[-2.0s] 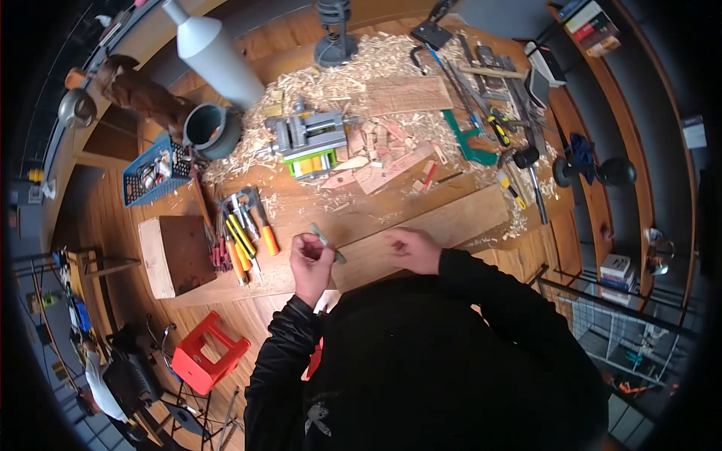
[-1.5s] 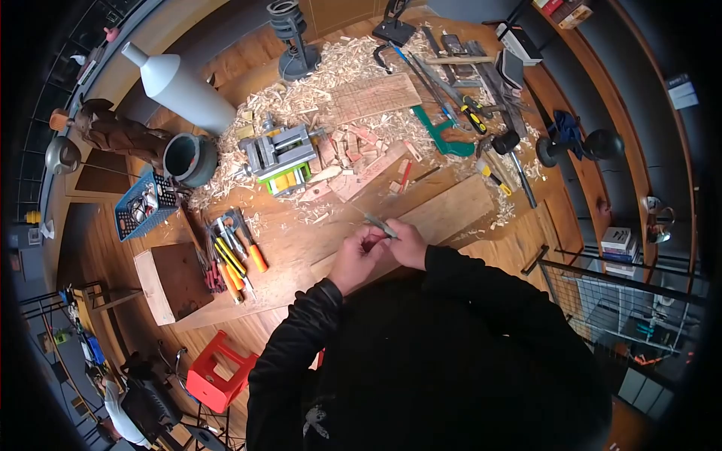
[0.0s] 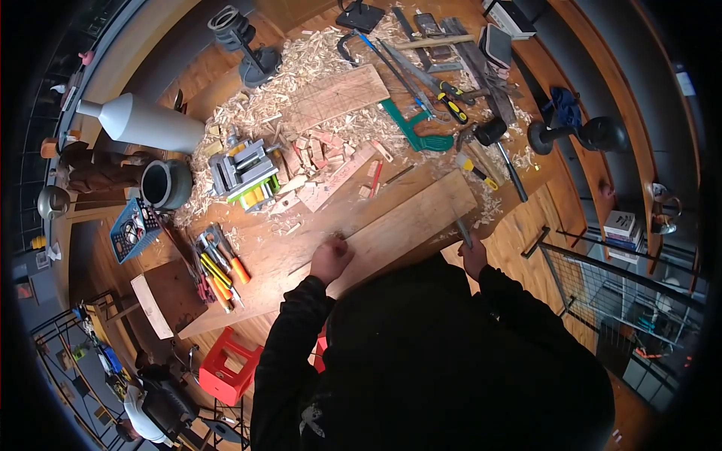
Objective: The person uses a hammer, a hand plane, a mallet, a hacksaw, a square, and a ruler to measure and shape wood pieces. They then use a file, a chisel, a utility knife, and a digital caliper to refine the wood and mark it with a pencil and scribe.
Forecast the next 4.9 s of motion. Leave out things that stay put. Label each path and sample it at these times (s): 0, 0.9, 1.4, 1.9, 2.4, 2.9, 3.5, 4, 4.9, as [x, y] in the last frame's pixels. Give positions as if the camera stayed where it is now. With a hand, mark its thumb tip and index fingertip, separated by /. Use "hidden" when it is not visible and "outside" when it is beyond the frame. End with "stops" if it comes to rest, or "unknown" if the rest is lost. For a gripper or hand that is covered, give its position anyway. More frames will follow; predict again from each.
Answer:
thin file with grey-green handle: [459, 220] [453, 232] [457, 237] [457, 236] [459, 240] [465, 220] [433, 213] [417, 221] [418, 266]
short wooden board with pencil markings: [340, 97] [340, 97] [340, 97] [342, 94] [347, 89] [349, 96] [368, 186] [364, 213] [367, 263]
left hand: [351, 252]/[344, 251] [350, 251]/[346, 251] [305, 148]/[295, 138] [316, 128]/[307, 87] [315, 117]/[310, 84] [317, 126]/[328, 131] [325, 221]/[334, 218] [322, 247]/[331, 240] [338, 279]/[341, 278]
right hand: [463, 244]/[463, 244] [451, 255]/[457, 258] [458, 258]/[462, 259] [460, 258]/[465, 262] [459, 256]/[462, 261] [460, 233]/[462, 235] [434, 234]/[443, 242] [422, 240]/[436, 254] [423, 284]/[434, 292]

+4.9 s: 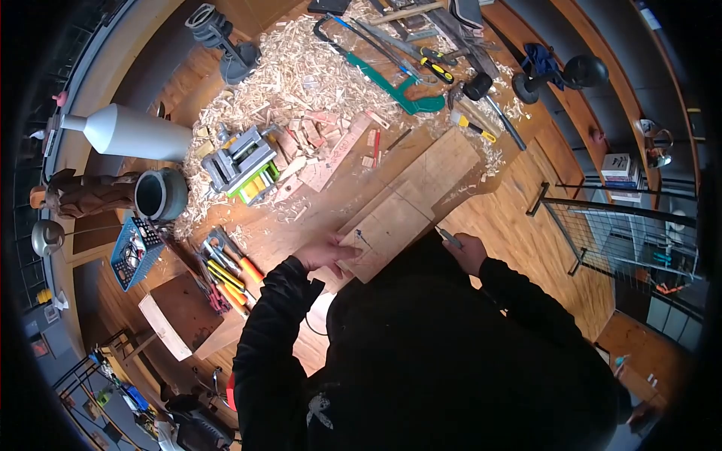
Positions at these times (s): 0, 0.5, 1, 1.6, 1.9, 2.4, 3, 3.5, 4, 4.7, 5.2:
thin file with grey-green handle: [435, 227] [428, 225] [416, 230] [425, 235] [422, 237] [424, 239] [427, 241] [429, 245] [427, 241] [422, 237] [420, 234]
short wooden board with pencil markings: [384, 232] [381, 218] [391, 212] [387, 216] stops
left hand: [358, 252]/[361, 253] [356, 244]/[334, 223] [380, 250]/[366, 209] stops
right hand: [445, 244]/[456, 251] [432, 239]/[443, 247] [423, 247]/[433, 255] [431, 255]/[439, 261] [427, 253]/[436, 260] [430, 257]/[438, 263] [432, 257]/[439, 263] [433, 260]/[441, 266] [432, 259]/[439, 263] [426, 254]/[434, 260] [424, 249]/[432, 256]

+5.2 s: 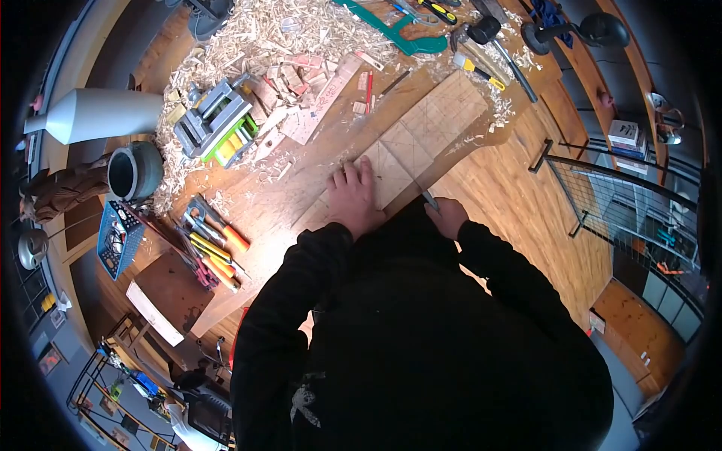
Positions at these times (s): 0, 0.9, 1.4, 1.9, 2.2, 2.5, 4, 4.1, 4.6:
thin file with grey-green handle: [422, 189] [431, 202] [438, 212] [438, 211] [431, 203] [432, 204] [438, 145] [439, 139] [413, 71]
short wooden board with pencil markings: [382, 169] [382, 170] [382, 171] [382, 171] [383, 173] [382, 171] [369, 168] [360, 172] [345, 167]
right hand: [427, 206]/[435, 213] [436, 220]/[443, 226] [444, 233]/[451, 238] [442, 232]/[450, 238] [437, 223]/[444, 230] [437, 223]/[445, 230] [441, 163]/[449, 177] [441, 158]/[449, 169] [419, 91]/[427, 97]

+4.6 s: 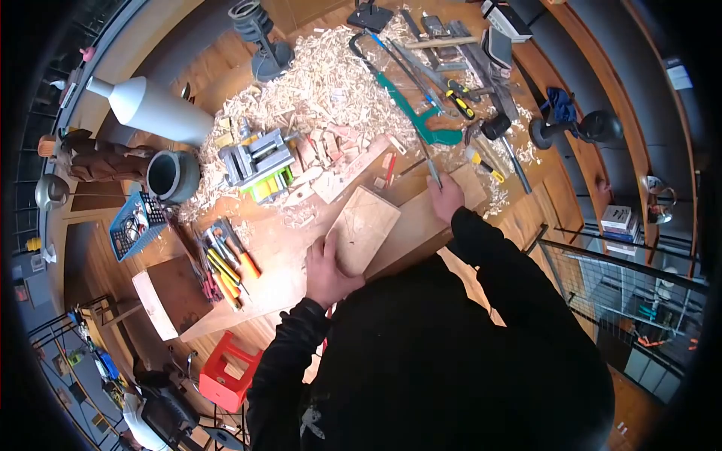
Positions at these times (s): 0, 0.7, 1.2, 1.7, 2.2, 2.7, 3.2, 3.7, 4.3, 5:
thin file with grey-green handle: [429, 161] [443, 93] [435, 90] stops
short wooden board with pencil markings: [361, 231] [371, 211] [386, 199] [400, 204] [366, 227] [343, 224] [340, 220] [333, 214] stops
left hand: [358, 275]/[335, 233] [378, 252]/[348, 208] [390, 239]/[361, 192] [395, 246]/[378, 193] [358, 267]/[341, 219] [323, 250]/[324, 235] [313, 223]/[307, 214] [267, 254]/[251, 247] [233, 272]/[219, 275] [247, 269]/[237, 270]
right hand: [431, 179]/[436, 184] [451, 106]/[460, 108] [449, 105]/[455, 96] [424, 191]/[423, 191] [391, 213]/[389, 216] [374, 210]/[372, 210] [365, 201]/[368, 206] [359, 197]/[368, 193] [386, 218]/[387, 212] [381, 238]/[381, 235]

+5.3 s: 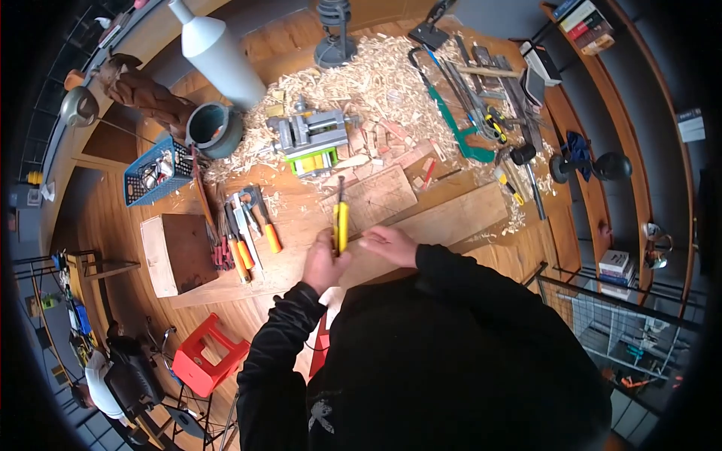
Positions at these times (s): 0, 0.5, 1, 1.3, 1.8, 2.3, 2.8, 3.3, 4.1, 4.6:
short wooden board with pencil markings: [372, 200] [372, 200] [369, 203] [378, 206] [369, 227] [383, 217] [387, 216] [381, 215] stops
yellow and black utility knife: [341, 220] [436, 232] [463, 236] [461, 235] [390, 255] [396, 242] [409, 226] [398, 234] [405, 222] [407, 212]
left hand: [344, 250]/[332, 230] [363, 252]/[344, 226] [355, 220]/[330, 194] [360, 230]/[347, 228] [359, 248]/[348, 242] [373, 243]/[366, 236] [382, 242]/[376, 234] stops
right hand: [364, 244]/[366, 241] [440, 244]/[437, 245] [469, 257]/[466, 252] [461, 253]/[464, 255] [403, 265]/[403, 253] [404, 253]/[413, 244] [415, 239]/[419, 228] [402, 241]/[409, 232] [405, 228]/[410, 223] [407, 220]/[409, 213]

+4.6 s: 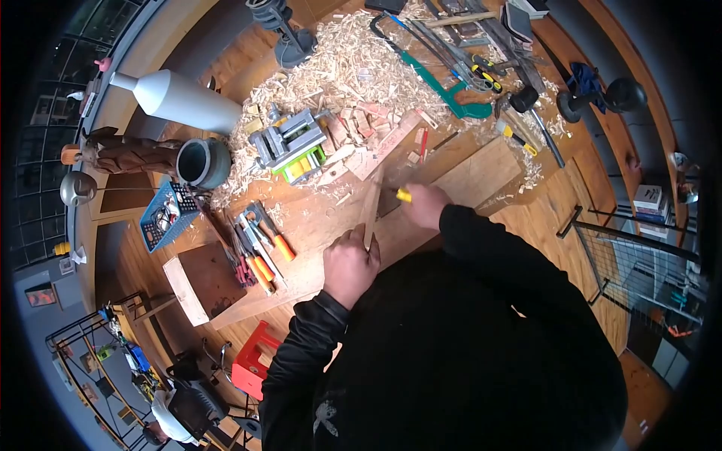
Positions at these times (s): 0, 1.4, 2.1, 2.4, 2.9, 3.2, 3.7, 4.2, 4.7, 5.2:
yellow and black utility knife: [403, 195] [405, 191] [411, 179] [416, 186] [405, 182] [402, 181] [386, 207] [382, 225] [388, 220] [397, 195]
right hand: [404, 204]/[406, 195] [408, 199]/[412, 192] [416, 184]/[418, 179] [402, 184]/[410, 189] [390, 169]/[400, 188] [388, 167]/[400, 187] [374, 199]/[388, 212] [370, 217]/[388, 230] [377, 213]/[397, 229] [383, 182]/[402, 205]

